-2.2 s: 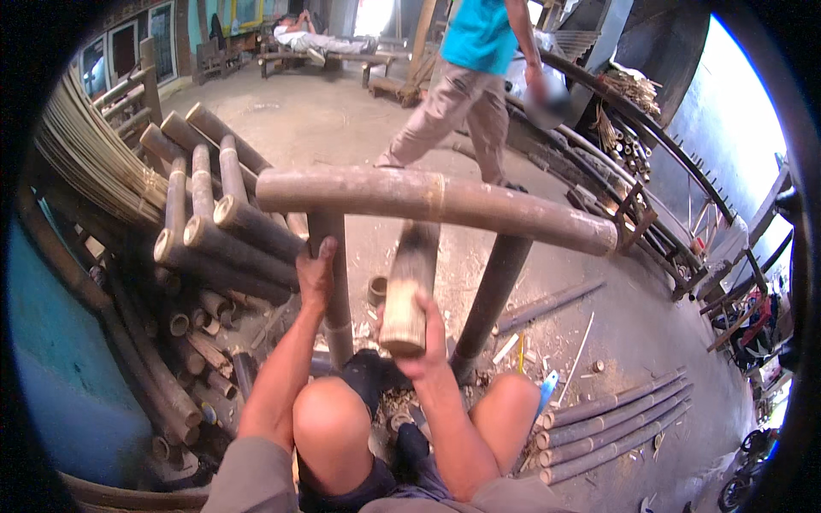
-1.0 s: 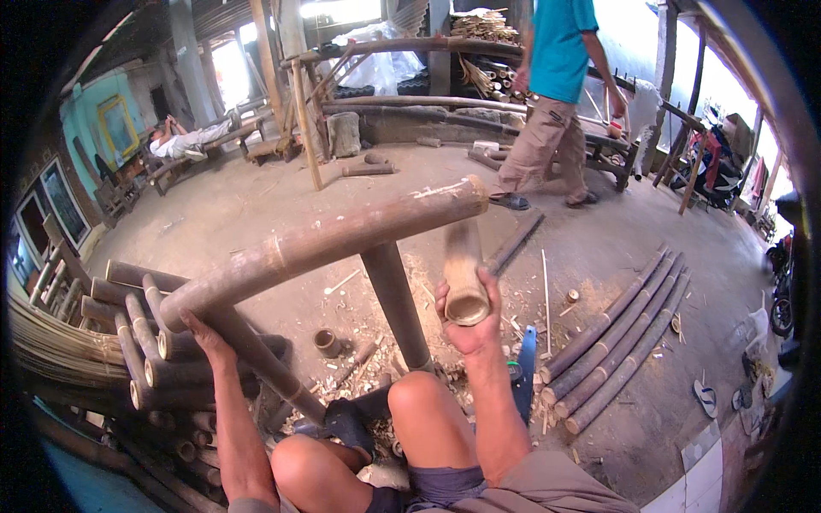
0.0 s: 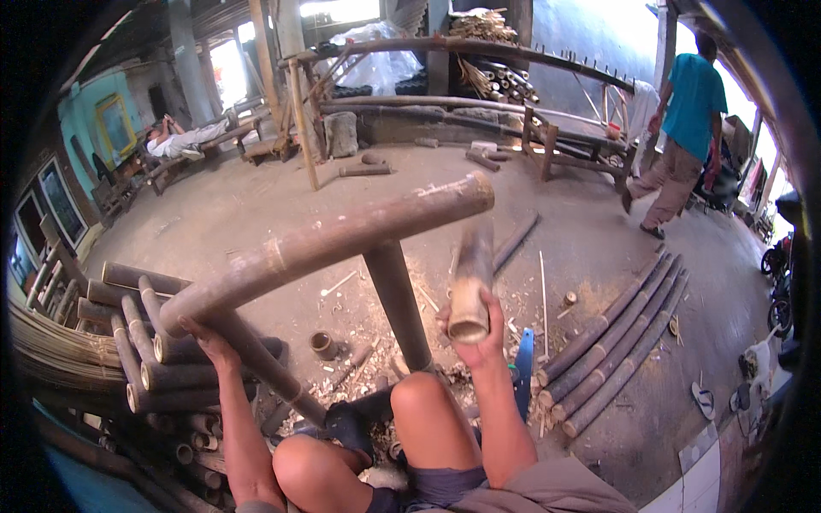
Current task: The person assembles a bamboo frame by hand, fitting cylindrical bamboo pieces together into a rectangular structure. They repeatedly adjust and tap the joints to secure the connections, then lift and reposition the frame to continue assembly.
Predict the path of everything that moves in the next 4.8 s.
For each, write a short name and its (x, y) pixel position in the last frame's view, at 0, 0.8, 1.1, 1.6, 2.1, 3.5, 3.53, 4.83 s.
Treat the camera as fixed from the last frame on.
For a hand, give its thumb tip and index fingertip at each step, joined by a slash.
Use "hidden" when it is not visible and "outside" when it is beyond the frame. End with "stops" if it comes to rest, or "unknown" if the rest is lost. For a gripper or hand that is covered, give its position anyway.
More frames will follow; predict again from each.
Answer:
short wooden mallet club: (472, 282) (476, 282) (475, 260) (457, 328) (355, 376) (514, 331) (509, 332) (494, 231)
thick bamboo crossbar with holes: (327, 240) (330, 237) (324, 237) (318, 238) (309, 243) (329, 236) (330, 235) (315, 199)
left hand: (181, 323)/(200, 304) (189, 321)/(194, 305) (186, 320)/(206, 304) (194, 315)/(201, 306) (197, 309)/(209, 299) (159, 289)/(150, 282) (159, 287)/(151, 279) (161, 303)/(160, 287)
right hand: (488, 286)/(460, 284) (491, 279)/(466, 279) (497, 267)/(464, 270) (426, 395)/(425, 359) (359, 362)/(345, 381) (532, 371)/(498, 362) (524, 356)/(495, 349) (510, 260)/(473, 255)

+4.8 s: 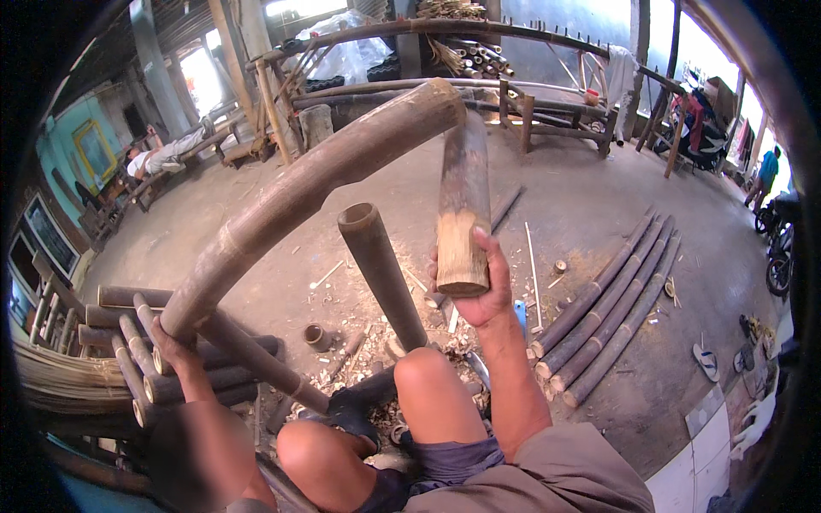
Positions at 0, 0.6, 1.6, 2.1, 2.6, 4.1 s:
short wooden mallet club: (463, 205) (463, 217) (487, 220) (489, 282) (583, 416) (560, 426)
thick bamboo crossbar with holes: (289, 195) (296, 196) (303, 217) (290, 226) (303, 230) (373, 208)
left hand: (153, 316)/(152, 301) (155, 321)/(166, 311) (156, 321)/(168, 310) (119, 306)/(130, 291) (128, 330)/(133, 309) (172, 372)/(174, 341)
right hand: (481, 233)/(445, 232) (496, 227)/(453, 228) (514, 229)/(477, 232) (493, 319)/(495, 298) (552, 436)/(589, 431) (342, 212)/(398, 160)

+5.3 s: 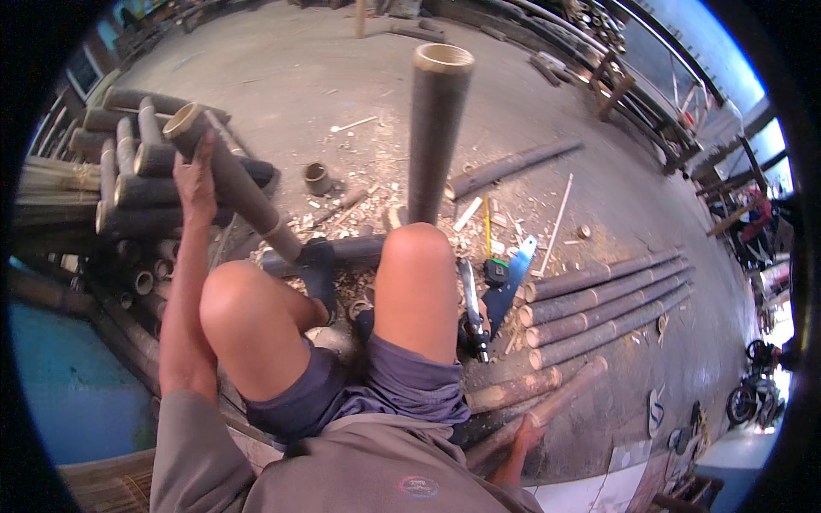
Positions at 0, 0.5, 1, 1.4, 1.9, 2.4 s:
bamboo post with node ring: (233, 182) (227, 203) (216, 212) (207, 239) (211, 261) (225, 219)
dark bamboo post: (434, 139) (434, 139) (434, 139) (434, 139) (434, 171) (433, 163)
left hand: (210, 132)/(204, 131) (220, 182)/(215, 172) (232, 210)/(226, 196) (219, 232)/(212, 211) (212, 263)/(210, 231) (227, 222)/(225, 209)
right hand: (526, 414)/(545, 425) (581, 309)/(590, 309) (609, 133)/(567, 101) (574, 157)/(509, 56) (486, 206)/(455, 138) (496, 99)/(431, 108)

